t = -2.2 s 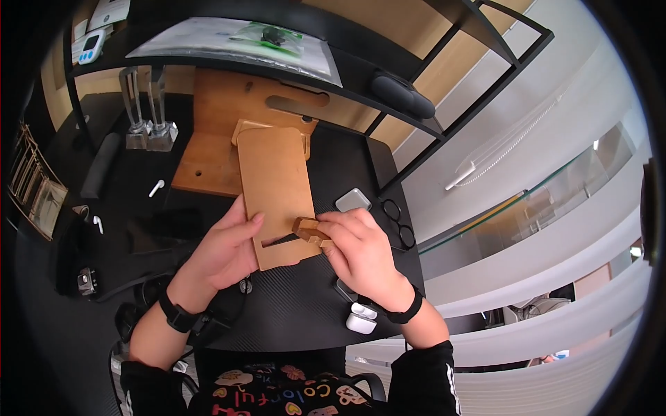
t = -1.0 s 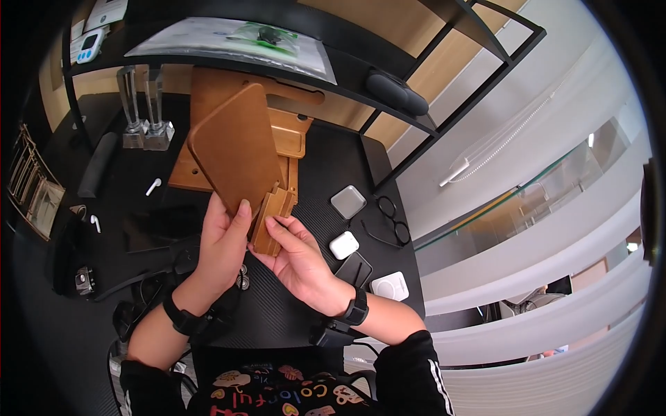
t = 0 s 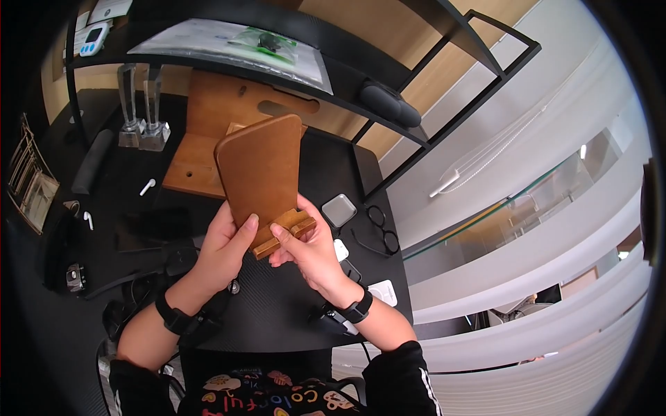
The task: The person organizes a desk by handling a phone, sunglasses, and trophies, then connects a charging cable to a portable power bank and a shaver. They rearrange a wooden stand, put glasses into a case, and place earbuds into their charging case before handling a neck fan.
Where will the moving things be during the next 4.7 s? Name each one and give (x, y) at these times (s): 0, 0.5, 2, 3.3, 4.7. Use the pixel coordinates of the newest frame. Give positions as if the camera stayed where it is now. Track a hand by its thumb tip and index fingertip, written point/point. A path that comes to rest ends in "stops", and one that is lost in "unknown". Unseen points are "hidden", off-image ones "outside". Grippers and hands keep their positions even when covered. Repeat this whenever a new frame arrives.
slotted wooden back panel: (262, 175) (281, 174) (214, 123) (197, 123) (203, 117)
small wooden ledge piece: (284, 234) (285, 233) (206, 159) (189, 162) (186, 156)
left hand: (253, 215)/(261, 194) (286, 259)/(250, 176) (144, 170)/(151, 167) (149, 170)/(156, 172) (153, 169)/(163, 166)
right hand: (275, 226)/(284, 196) (279, 217)/(285, 204) (211, 169)/(223, 145) (201, 166)/(225, 116) (200, 158)/(213, 165)

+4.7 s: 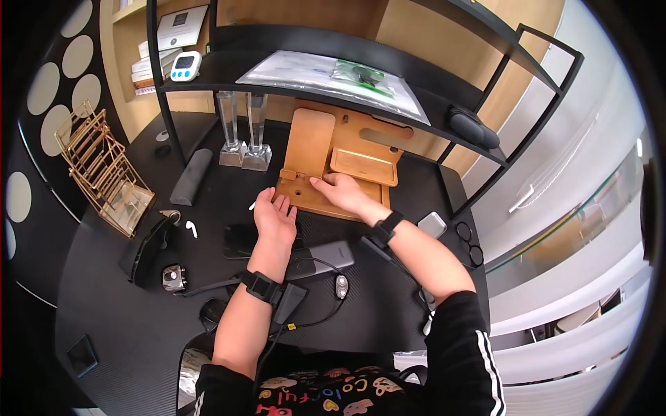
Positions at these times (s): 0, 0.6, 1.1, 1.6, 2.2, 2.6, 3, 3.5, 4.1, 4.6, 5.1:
dark iPhone: (245, 240) (245, 240) (245, 240) (245, 240) (256, 231) (244, 220) (308, 186) (343, 215) (314, 216) (309, 226) (364, 300)
left hand: (266, 187)/(273, 185) (224, 158)/(232, 145) (238, 261)/(226, 222) (262, 264)/(263, 224) (265, 265)/(272, 218) (257, 238)/(253, 225) (355, 214)/(347, 193) (383, 231)/(380, 199) (347, 210)/(383, 201) (359, 227)/(384, 207) (393, 296)/(404, 232)
right hand: (312, 179)/(322, 185) (432, 289)/(430, 264) (415, 307)/(412, 293) (405, 312)/(402, 300) (401, 312)/(398, 299) (400, 310)/(397, 298) (405, 272)/(398, 247) (401, 238)/(383, 237) (373, 287)/(393, 242) (365, 297)/(407, 236) (389, 321)/(412, 253)

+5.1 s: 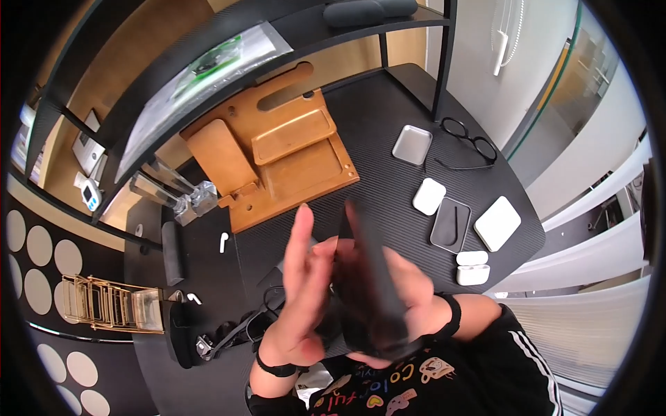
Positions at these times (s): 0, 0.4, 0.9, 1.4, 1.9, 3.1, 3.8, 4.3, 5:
dark iPhone: (369, 281) (439, 238) (389, 227) (340, 218) (344, 231) (222, 155) (215, 153) stops
left hand: (311, 346)/(313, 228) (287, 334)/(304, 229) (319, 372)/(328, 215) (252, 247)/(343, 223) (324, 311)/(311, 240) (215, 191)/(212, 173) (218, 190)/(199, 176) (228, 196)/(207, 183) (195, 352)/(183, 322)
right hand: (352, 348)/(339, 251) (468, 331)/(392, 227) (391, 297)/(367, 177) (352, 256)/(391, 160) (336, 262)/(360, 170) (225, 150)/(230, 146) (228, 156)/(225, 133) (233, 177)/(213, 126) (261, 252)/(250, 234)

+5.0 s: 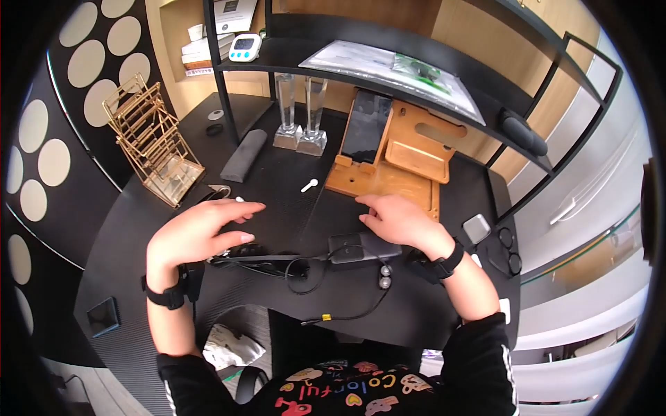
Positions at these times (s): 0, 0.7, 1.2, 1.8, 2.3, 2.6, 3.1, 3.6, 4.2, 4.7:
round black-framed eyeglasses: (510, 251) (510, 251) (510, 251) (510, 251) (510, 251) (513, 257) (512, 261) (502, 261) stops
left hand: (250, 246)/(263, 213) (193, 221)/(191, 188) (208, 236)/(210, 194) (209, 234)/(213, 198) (206, 226)/(213, 190) (212, 220)/(223, 184) (182, 209)/(192, 192) (193, 230)/(190, 211) (201, 245)/(196, 200) (199, 218)/(195, 192)
right hand: (365, 216)/(361, 198) (422, 234)/(419, 217) (461, 298)/(465, 287) (499, 288)/(510, 276) (499, 289)/(505, 271) (507, 284)/(511, 283) (513, 282)/(513, 284) (506, 282)/(510, 271) (479, 302)/(487, 281) (503, 322)/(511, 310)

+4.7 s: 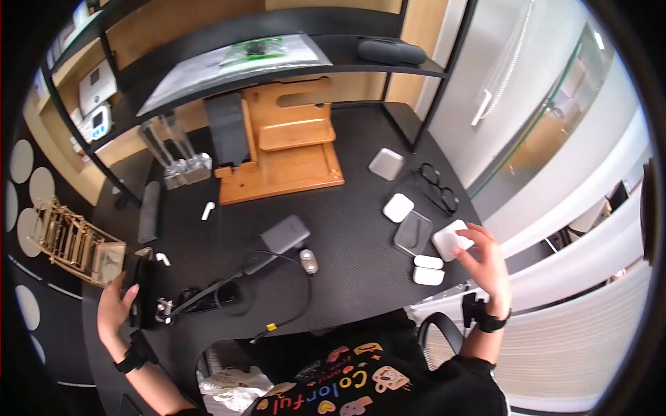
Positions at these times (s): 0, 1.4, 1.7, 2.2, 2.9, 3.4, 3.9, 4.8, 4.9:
gray folding glasses case: (150, 211) (152, 203) (142, 190) (194, 206) (166, 228) (187, 235) (180, 246) stops
left hand: (135, 290)/(123, 270) (156, 225)/(143, 208) (145, 230)/(129, 211) (212, 243)/(191, 226) (158, 239)/(154, 228) (176, 246)/(168, 216) (169, 259)/(170, 244) (120, 279)/(111, 258) (105, 291)/(96, 270)
right hand: (458, 251)/(462, 233) (459, 260)/(463, 241) (376, 268)/(375, 209) (194, 202)/(217, 164) (171, 190)/(170, 191) (189, 218)/(195, 193) (232, 203)/(221, 187) (476, 223)/(473, 215) (462, 222)/(457, 212)

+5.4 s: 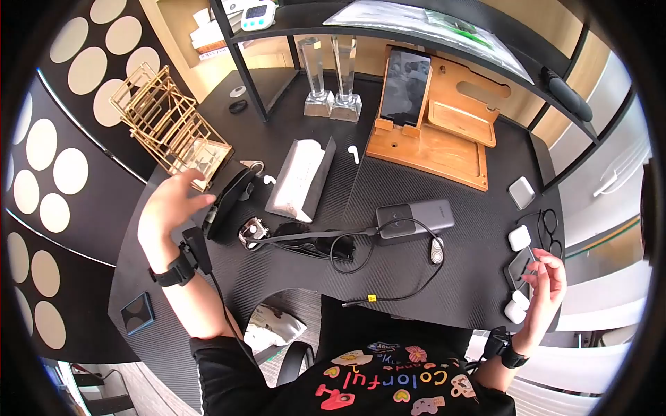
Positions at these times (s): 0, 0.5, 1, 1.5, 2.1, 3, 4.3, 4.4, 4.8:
dark sunglasses: (313, 241) (313, 241) (313, 241) (300, 258) (334, 211) (434, 116) (464, 144) (465, 136) (465, 126)
left hand: (209, 201)/(199, 180) (299, 260)/(310, 236) (285, 250)/(302, 233) (280, 266)/(298, 248) (304, 228)/(302, 228) (442, 144)/(439, 118) (457, 106)/(454, 117) (457, 105)/(455, 115) (450, 99)/(451, 105)
right hand: (542, 264)/(540, 256) (535, 258)/(534, 250) (526, 261)/(526, 252) (514, 268)/(516, 259) (462, 280)/(471, 231) (486, 138)/(484, 128) (505, 141)/(502, 134) (498, 134)/(496, 129) (483, 123)/(493, 104)

